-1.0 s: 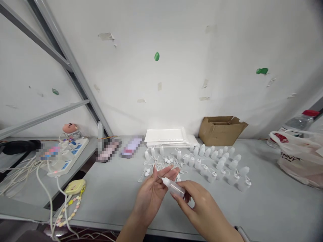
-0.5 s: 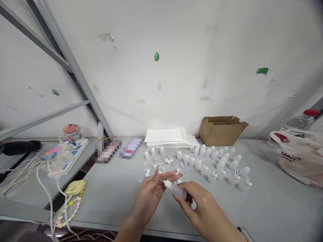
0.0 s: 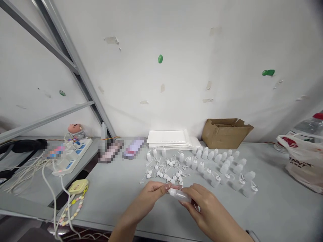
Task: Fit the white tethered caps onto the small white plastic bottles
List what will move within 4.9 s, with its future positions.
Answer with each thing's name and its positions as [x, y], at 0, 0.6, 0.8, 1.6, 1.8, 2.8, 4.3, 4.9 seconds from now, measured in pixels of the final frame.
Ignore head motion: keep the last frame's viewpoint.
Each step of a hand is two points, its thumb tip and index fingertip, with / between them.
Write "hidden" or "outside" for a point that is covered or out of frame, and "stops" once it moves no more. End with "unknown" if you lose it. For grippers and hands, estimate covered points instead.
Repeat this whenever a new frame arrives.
small white plastic bottle with tethered cap: [179, 195] [173, 190] [172, 191] [170, 190] [170, 196] [267, 196] [257, 182] [257, 181]
left hand: [171, 184]/[181, 186] [162, 170]/[174, 175] [165, 172]/[174, 178] [164, 171]/[173, 176] [172, 176]/[181, 181] [171, 178]/[165, 177] [172, 182]/[168, 184] [172, 184]/[167, 183]
right hand: [185, 200]/[178, 196] [173, 195]/[173, 198] [172, 196]/[172, 198] [169, 197]/[171, 204] [166, 202]/[166, 202] [261, 202]/[269, 203] [262, 185]/[269, 192] [257, 180]/[262, 186]

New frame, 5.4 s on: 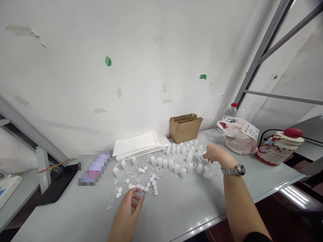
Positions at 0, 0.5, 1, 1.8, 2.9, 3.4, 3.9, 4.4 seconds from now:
small white plastic bottle with tethered cap: [217, 172] [227, 186] [241, 204] [213, 179] [205, 178] stops
small white plastic bottle with tethered cap: [207, 171] [192, 185] stops
small white plastic bottle: hidden hidden hidden hidden [204, 155] [208, 155] [209, 152] [152, 196]
left hand: [144, 194]/[141, 192] [146, 193]/[143, 190] [144, 191]/[140, 188] [143, 192]/[140, 188] [145, 195]/[142, 189] [144, 196]/[142, 191] [142, 193]/[142, 185] [137, 189]/[137, 184]
right hand: [207, 157]/[207, 160] [220, 150]/[217, 148] [221, 185]/[221, 175] [214, 169]/[220, 171] [205, 163]/[206, 159] [207, 157]/[207, 153] [204, 151]/[207, 153] [150, 201]/[153, 200]

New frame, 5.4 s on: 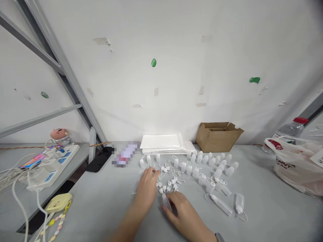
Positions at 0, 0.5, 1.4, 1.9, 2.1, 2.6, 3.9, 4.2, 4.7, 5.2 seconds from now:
small white plastic bottle: [166, 201] [174, 190] [170, 185] [170, 186] [170, 188] [171, 188] [171, 190] [171, 191] [168, 189] [168, 191]
thin white plastic tether: hidden [154, 172] [162, 179] [163, 177] [163, 179] [164, 182] [166, 183] [166, 184] [165, 180] [163, 175]
left hand: [152, 177]/[160, 173] [154, 171]/[153, 174] [164, 178]/[165, 180] [163, 178]/[165, 175] [163, 177]/[168, 177] [165, 178]/[172, 176] [166, 181]/[174, 179] [169, 184]/[176, 184] [165, 179]/[171, 177] [164, 179]/[172, 182]
right hand: [166, 207]/[164, 203] [173, 194]/[169, 187] [171, 192]/[169, 184] [173, 192]/[170, 185] [172, 193]/[168, 186] [173, 193]/[168, 184] [172, 196]/[169, 189] [167, 194]/[165, 193] [167, 189]/[167, 200] [171, 189]/[165, 201]

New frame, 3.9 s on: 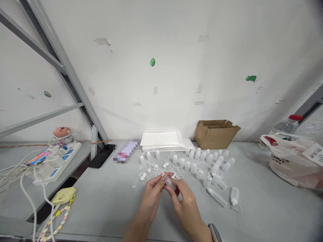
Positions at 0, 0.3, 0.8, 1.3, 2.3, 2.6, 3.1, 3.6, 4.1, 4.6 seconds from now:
small white plastic bottle: [170, 183] [169, 184] [166, 182] [166, 183] [166, 182] [165, 184] [164, 183] [165, 183] [172, 171] [171, 172]
thin white plastic tether: [164, 176] [165, 177] [163, 173] [162, 169] [163, 173] [162, 175] [162, 175] [162, 175] [167, 164] [165, 165]
left hand: [165, 174]/[172, 172] [167, 177]/[173, 177] [163, 172]/[169, 171] [163, 172]/[170, 175] [163, 171]/[171, 174] [163, 173]/[169, 172] [161, 173]/[164, 170] [163, 175]/[169, 174] [138, 178]/[145, 176] [136, 180]/[146, 178]
right hand: [170, 188]/[167, 182] [166, 186]/[164, 186] [165, 181]/[165, 192] [169, 181]/[164, 192] [168, 176]/[163, 186] [168, 178]/[164, 189] [168, 178]/[163, 190] [169, 182]/[167, 195] [178, 173]/[171, 180] [175, 174]/[169, 181]

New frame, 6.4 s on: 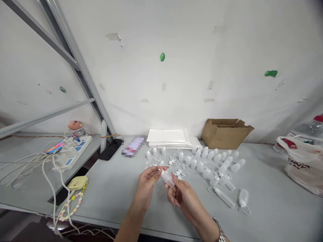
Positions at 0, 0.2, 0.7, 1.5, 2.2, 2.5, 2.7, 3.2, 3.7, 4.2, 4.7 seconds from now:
small white plastic bottle: [168, 179] [168, 178] [168, 181] [168, 180] [176, 175] [181, 174] [180, 175] [174, 185] [176, 186] [177, 186] [175, 184]
thin white plastic tether: [159, 171] [160, 171] [160, 172] [161, 169] [166, 171] [167, 167] [164, 165] [158, 171] [161, 175] [162, 178] [162, 170]
white nozzle cap: [161, 171] [161, 172] [161, 168] [161, 163] [172, 168] [176, 167] [174, 168] [167, 178] stops
left hand: [161, 170]/[163, 170] [163, 171]/[164, 170] [162, 172]/[164, 170] [162, 170]/[164, 171] [168, 171]/[170, 166] [163, 167]/[167, 164] [160, 164]/[162, 164] [156, 163]/[159, 164] [160, 166]/[162, 165] [164, 166]/[170, 171] [156, 160]/[169, 166]
right hand: [173, 173]/[165, 189] [171, 176]/[168, 184] [173, 175]/[166, 187] [172, 180]/[169, 190] [177, 178]/[175, 183] [181, 178]/[181, 176] [179, 181]/[179, 176] [175, 191]/[175, 186] [176, 194]/[174, 187] [177, 194]/[176, 188] [174, 189]/[172, 191]

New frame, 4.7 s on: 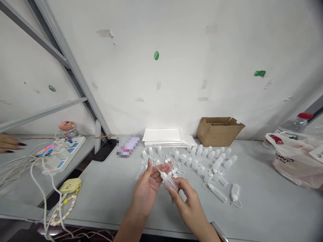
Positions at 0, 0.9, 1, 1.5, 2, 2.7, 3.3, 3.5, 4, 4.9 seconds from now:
small white plastic bottle: [170, 182] [262, 174] [253, 178] [238, 176] [235, 175] stops
thin white plastic tether: [157, 169] [271, 172] [263, 177] [243, 174] stops
white nozzle cap: [164, 175] [263, 171] [256, 175] [238, 172] stops
small white plastic bottle: [228, 163] [228, 163] [228, 163] [228, 163] [228, 163] [228, 163] [234, 159] [254, 158] [204, 172] [166, 178]
thin white plastic tether: [138, 175] hidden hidden hidden hidden hidden [137, 174] [138, 173] [138, 174] [158, 169]
left hand: [151, 159]/[165, 165] [154, 166]/[155, 160] [156, 167]/[157, 161] [158, 168]/[159, 163] [157, 174]/[156, 172] [143, 172]/[142, 170] [135, 176]/[136, 174] [134, 176]/[136, 171] [131, 179]/[134, 179] [159, 169]/[162, 169]
right hand: [169, 186]/[167, 189] [249, 174]/[257, 182] [244, 175]/[249, 181] [238, 180]/[239, 176] [237, 164]/[235, 157] [234, 162]/[234, 160] [234, 161]/[236, 160] [252, 161]/[254, 161] [205, 179]/[205, 173] [165, 183]/[166, 180]

